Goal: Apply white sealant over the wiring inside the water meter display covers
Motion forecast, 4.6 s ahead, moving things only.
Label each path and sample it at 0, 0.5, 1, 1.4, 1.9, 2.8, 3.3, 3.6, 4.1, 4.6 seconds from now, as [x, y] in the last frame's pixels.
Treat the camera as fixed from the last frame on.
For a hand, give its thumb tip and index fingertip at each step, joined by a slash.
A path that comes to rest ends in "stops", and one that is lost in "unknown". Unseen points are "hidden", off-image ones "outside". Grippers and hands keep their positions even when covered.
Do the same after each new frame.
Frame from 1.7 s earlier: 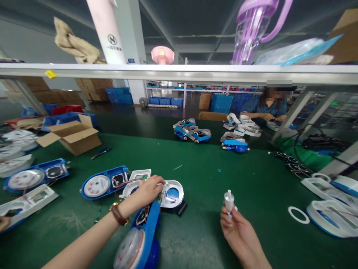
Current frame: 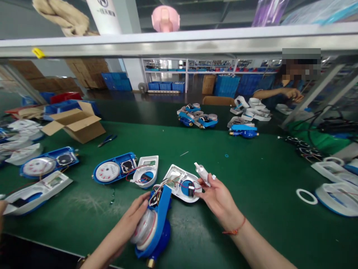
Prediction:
white sealant tube: [202, 174] [251, 229] [266, 228] [226, 199] [227, 207] [194, 205] [197, 206] [195, 205] [199, 206] [201, 207]
blue water meter body: [153, 224] [169, 229] [167, 223] [158, 208] [157, 221] stops
white meter display cover: [182, 184] [209, 217] [210, 213] [203, 220] [198, 225] [197, 225] [198, 225] [199, 226] [200, 228] [198, 225]
left hand: [148, 200]/[150, 197] [170, 204]/[162, 181] [179, 193]/[175, 181] [204, 234]/[191, 235] [177, 206]/[187, 206] [178, 208]/[187, 209] [179, 209]/[189, 208] [178, 212]/[190, 210] [178, 216]/[191, 211] [179, 211]/[191, 209]
right hand: [207, 172]/[208, 175] [250, 226]/[249, 227] [262, 228]/[261, 227] [227, 204]/[227, 201] [230, 203]/[228, 208] [198, 207]/[193, 201] [202, 209]/[196, 203] [199, 208]/[195, 203] [203, 208]/[199, 203] [205, 210]/[201, 203]

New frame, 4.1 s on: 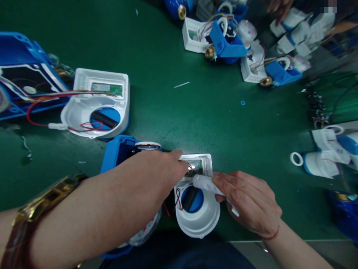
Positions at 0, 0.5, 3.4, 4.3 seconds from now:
white sealant tube: [209, 186] [212, 185] [223, 169] [218, 166]
white meter display cover: [196, 197] [197, 196] hidden [197, 189]
right hand: [217, 190]/[211, 183] [218, 191]/[214, 182] [226, 166]/[227, 172] [231, 162]/[223, 171]

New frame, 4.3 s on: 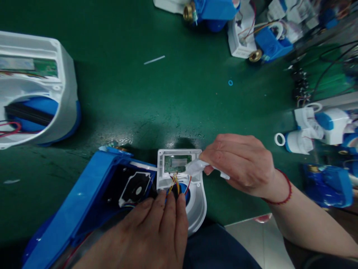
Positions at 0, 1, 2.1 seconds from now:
white sealant tube: [201, 167] [201, 167] [185, 169]
right hand: [216, 162]/[209, 170] [212, 165]/[207, 172] [196, 167]/[191, 170]

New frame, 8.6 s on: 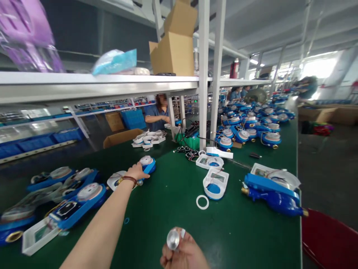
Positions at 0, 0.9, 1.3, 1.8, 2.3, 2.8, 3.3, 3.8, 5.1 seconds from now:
white sealant tube: [174, 239] outside outside hidden hidden hidden hidden outside hidden
white meter display cover: [118, 180] outside outside hidden hidden hidden hidden outside hidden
right hand: [176, 236]/[175, 233] outside outside unknown

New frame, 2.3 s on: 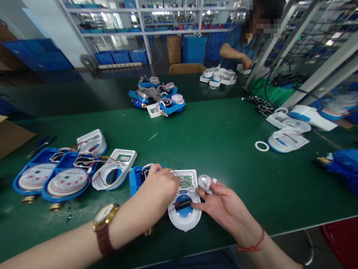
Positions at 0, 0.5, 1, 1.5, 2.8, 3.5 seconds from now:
white sealant tube: [205, 183] [201, 173] [191, 192] [193, 178] [183, 181] [183, 181]
left hand: [179, 191]/[174, 190] [174, 183]/[178, 182] [174, 180]/[174, 184] [177, 182]/[177, 180] [172, 183]/[181, 181] [180, 185]/[179, 183]
right hand: [207, 182]/[209, 184] [200, 173]/[204, 174] [190, 188]/[189, 187] [197, 176]/[194, 178] [185, 179]/[178, 178] [183, 179]/[180, 183]

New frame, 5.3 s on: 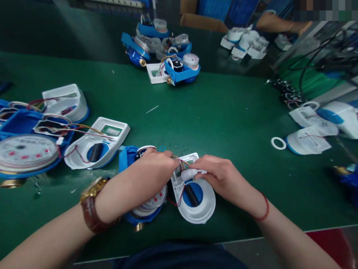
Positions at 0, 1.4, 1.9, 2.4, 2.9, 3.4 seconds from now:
white sealant tube: [192, 174] [192, 171] [193, 171] [197, 170] [202, 168] [209, 169]
right hand: [194, 172]/[188, 173] [196, 174]/[191, 168] [199, 171]/[192, 168] [202, 170]/[194, 167] [207, 168]/[199, 166] [216, 171]/[206, 164]

